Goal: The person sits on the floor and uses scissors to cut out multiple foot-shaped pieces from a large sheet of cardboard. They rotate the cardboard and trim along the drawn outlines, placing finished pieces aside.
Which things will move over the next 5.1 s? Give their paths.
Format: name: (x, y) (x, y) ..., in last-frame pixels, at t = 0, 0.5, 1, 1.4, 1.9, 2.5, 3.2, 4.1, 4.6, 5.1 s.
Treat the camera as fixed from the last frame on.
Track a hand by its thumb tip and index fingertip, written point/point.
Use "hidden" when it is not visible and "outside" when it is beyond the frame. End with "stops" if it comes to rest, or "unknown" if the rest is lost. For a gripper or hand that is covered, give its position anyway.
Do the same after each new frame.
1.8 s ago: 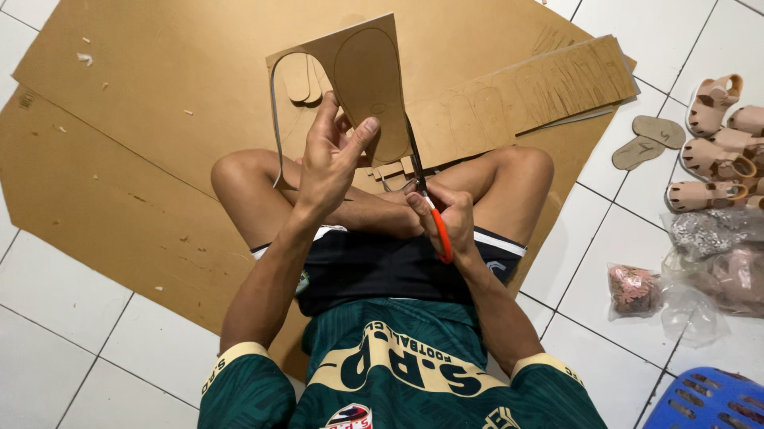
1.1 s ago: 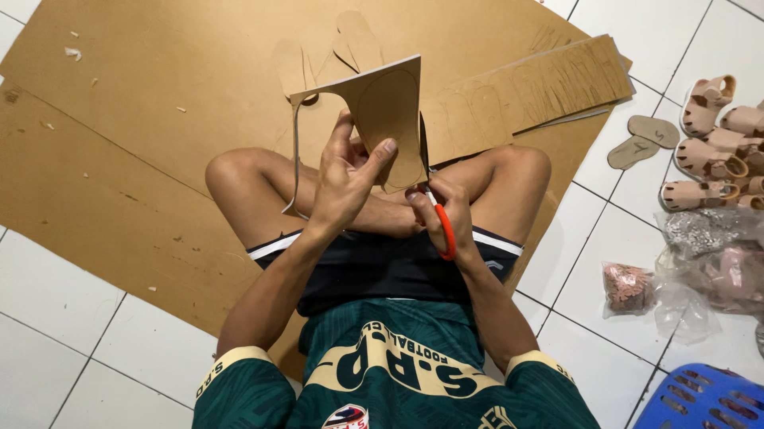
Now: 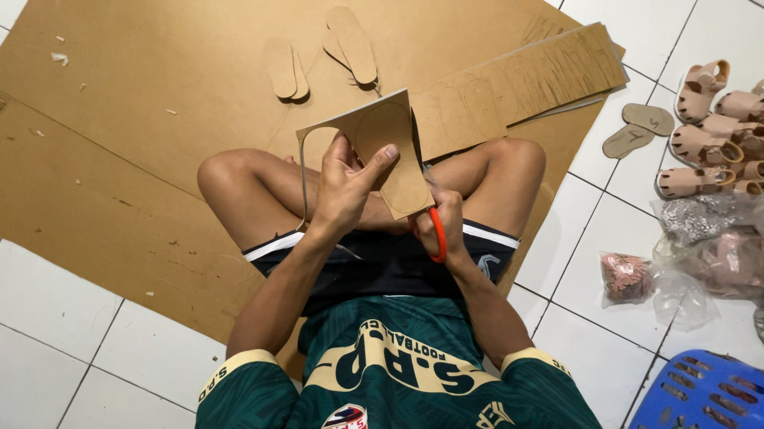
orange-handled scissors: (429, 194) (432, 186) (429, 189) (426, 193) (430, 191) (429, 190) (431, 192) (411, 150) (413, 164) (416, 168)
foot-shaped cardboard piece: (394, 155) (400, 167) (400, 178) (397, 186) (398, 194) (392, 201) (386, 201) (363, 142) (354, 148) (352, 149)
left hand: (393, 146)/(380, 137) (398, 151)/(391, 114) (402, 163)/(396, 124) (401, 170)/(398, 131) (404, 175)/(404, 137) (402, 183)/(404, 137) (400, 186)/(390, 163) (391, 136)/(404, 152) (381, 144)/(386, 135) (381, 151)/(386, 141)
right hand: (417, 202)/(409, 211) (407, 191)/(408, 186) (406, 191)/(409, 186) (413, 191)/(408, 187) (423, 191)/(410, 176) (415, 194)/(413, 188) (418, 198)/(417, 198) (400, 161)/(397, 162) (397, 170)/(397, 166) (398, 176)/(399, 175)

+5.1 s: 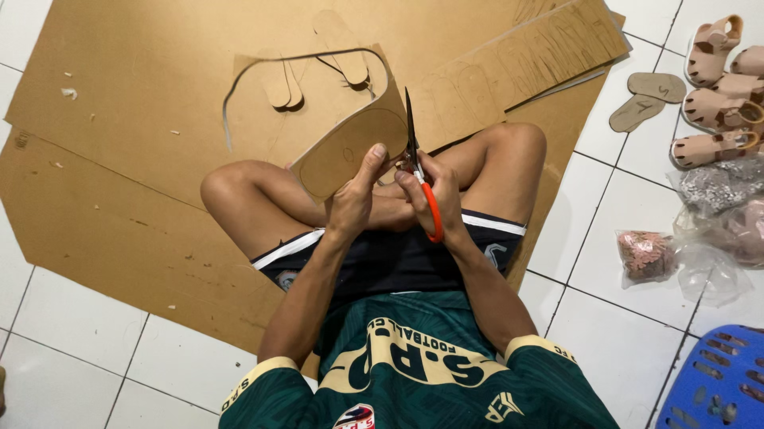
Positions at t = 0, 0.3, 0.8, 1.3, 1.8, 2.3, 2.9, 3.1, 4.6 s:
orange-handled scissors: (415, 162) (415, 164) (409, 163) (411, 166) (413, 169) (411, 170) (412, 175) (408, 173) (410, 180)
foot-shaped cardboard piece: (349, 150) (347, 148) (343, 137) (343, 140) (343, 135) (347, 138) (347, 132) (345, 132) (361, 137)
right hand: (398, 172)/(400, 171) (403, 177)/(397, 170) (393, 170)/(395, 173) (394, 174)/(394, 175) (399, 181)/(395, 178) (398, 179)/(400, 185) (399, 185)/(398, 183) (396, 183)/(393, 180) (396, 190)/(394, 187)

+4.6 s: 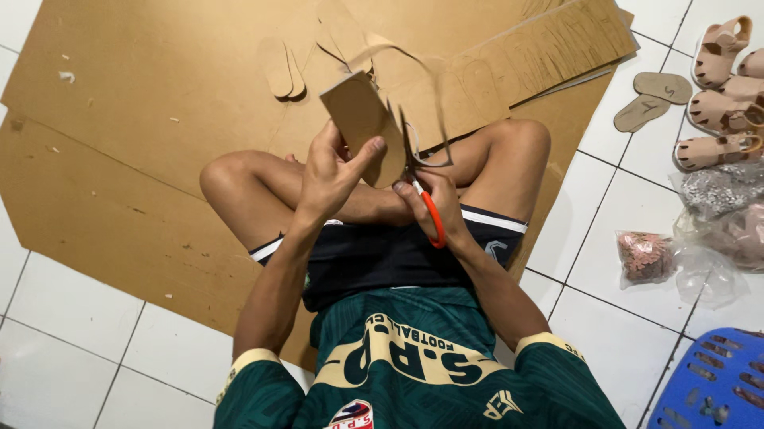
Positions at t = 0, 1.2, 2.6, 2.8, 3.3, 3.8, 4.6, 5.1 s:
orange-handled scissors: (412, 174) (412, 180) (417, 179) (418, 179) (421, 178) (419, 178) (425, 179) (427, 167)
foot-shaped cardboard piece: (364, 129) (370, 134) (386, 165) (388, 168) (393, 177) (391, 187) (387, 191) (386, 167)
left hand: (379, 140)/(371, 125) (376, 137)/(375, 116) (385, 142)/(385, 123) (387, 142)/(387, 124) (395, 153)/(397, 136) (398, 163)/(400, 145) (401, 168)/(402, 153) (381, 141)/(378, 107)
right hand: (397, 184)/(396, 181) (403, 187)/(403, 184) (410, 181)/(396, 167) (408, 184)/(399, 182) (404, 179)/(397, 164) (409, 180)/(401, 166) (411, 185)/(410, 176) (412, 173)/(406, 173)

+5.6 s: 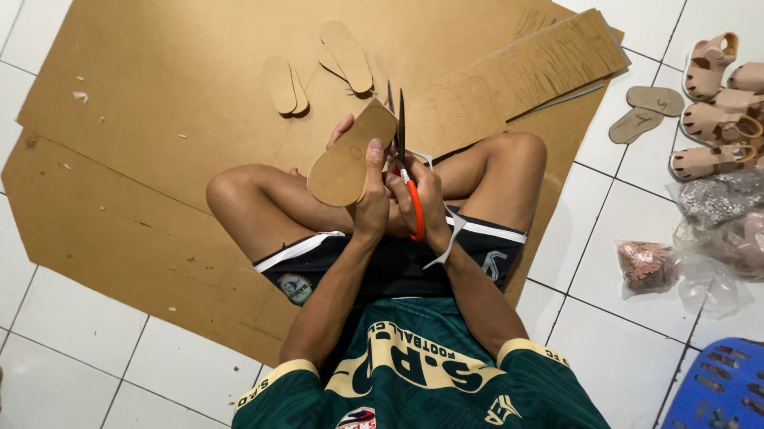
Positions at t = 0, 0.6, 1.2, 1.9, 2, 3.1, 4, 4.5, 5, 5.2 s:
orange-handled scissors: (402, 164) (406, 165) (412, 171) (408, 171) (406, 173) (409, 171) (414, 179) (414, 181) stops
foot-shaped cardboard piece: (351, 155) (352, 164) (350, 168) (344, 157) (342, 159) (345, 159) (345, 145) (348, 142) (346, 132) (346, 128)
left hand: (376, 144)/(351, 122) (378, 153)/(354, 129) (381, 159)/(364, 127) (373, 152)/(356, 118) (375, 150)/(358, 120) (382, 157)/(376, 127) (378, 159)/(374, 131) (383, 162)/(378, 157) (380, 156)/(376, 153) (379, 156)/(375, 150)
right hand: (390, 174)/(387, 164) (395, 173)/(392, 168) (397, 180)/(396, 175) (395, 183)/(390, 174) (393, 184)/(389, 175) (396, 181)/(398, 182) (400, 189)/(393, 179) (401, 190)/(401, 187) stops

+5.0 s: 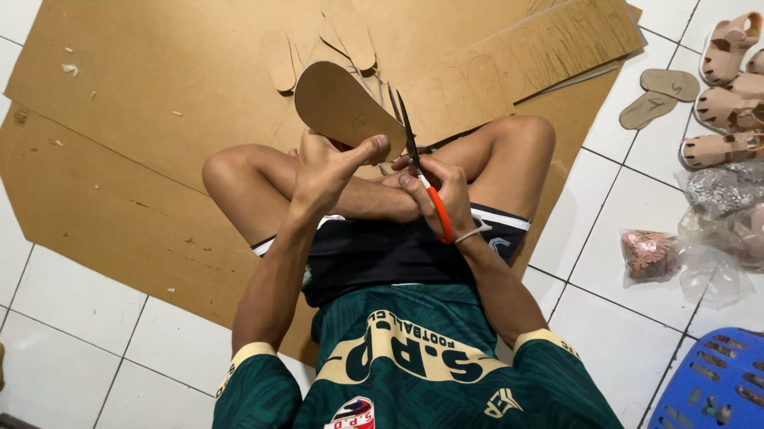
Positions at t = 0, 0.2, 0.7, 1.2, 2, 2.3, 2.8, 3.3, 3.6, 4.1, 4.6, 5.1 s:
orange-handled scissors: (417, 167) (417, 169) (418, 170) (420, 174) (454, 134) (458, 131) (442, 142) (454, 153) (516, 146) (509, 161) (503, 162) (486, 159)
foot-shaped cardboard piece: (347, 112) (347, 108) (353, 98) (357, 96) (387, 153) (381, 152) (364, 124) (284, 61) stops
left hand: (382, 139)/(378, 135) (381, 139)/(377, 132) (379, 133)/(375, 123) (377, 132)/(374, 123) (332, 148)/(361, 133) (367, 162)/(369, 154) (347, 129)/(331, 106) (285, 84)/(262, 74) (389, 118)/(384, 86) (358, 121)/(362, 112) (424, 124)/(408, 129) (422, 111)/(428, 88)
right hand: (404, 178)/(398, 166) (403, 179)/(398, 169) (404, 180)/(402, 177) (406, 180)/(406, 185) (410, 150)/(421, 130) (435, 131)/(432, 123) (413, 151)/(417, 142) (431, 161)/(430, 157) (492, 145)/(493, 139) (488, 157)/(488, 152) (482, 150)/(481, 145) (468, 162)/(475, 144)

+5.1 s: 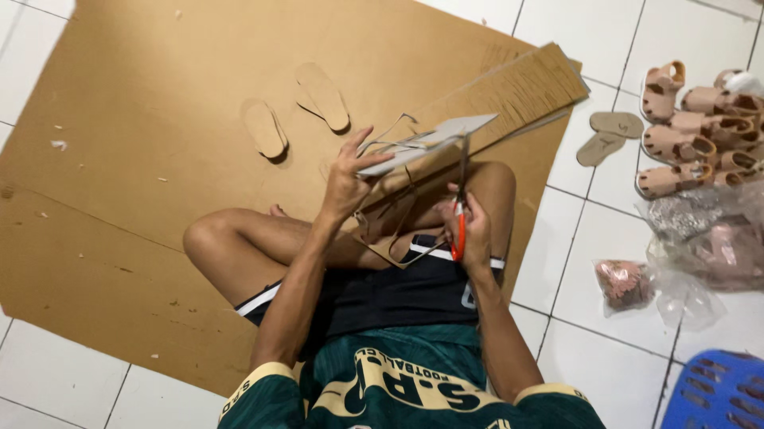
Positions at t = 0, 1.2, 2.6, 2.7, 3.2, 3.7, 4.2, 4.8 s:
orange-handled scissors: (461, 200) (408, 218) (393, 197) (391, 194) (396, 202) (403, 209) (410, 207) (402, 186)
rectangular cardboard sheet with drawn outlines: (424, 145) (314, 107) (336, 108) (340, 113) (341, 127) (363, 148) (380, 168) (381, 166)
left hand: (395, 163)/(399, 143) (274, 141)/(308, 163) (286, 152)/(275, 125) (290, 156)/(281, 129) (298, 162)/(290, 138) (318, 177)/(313, 156) (338, 196)/(334, 174) (348, 186)/(345, 166)
right hand: (444, 205)/(450, 186) (412, 222)/(390, 229) (384, 205)/(375, 185) (382, 202)/(372, 188) (385, 211)/(388, 214) (389, 212)/(383, 222) (401, 214)/(390, 219) (390, 187)/(383, 203)

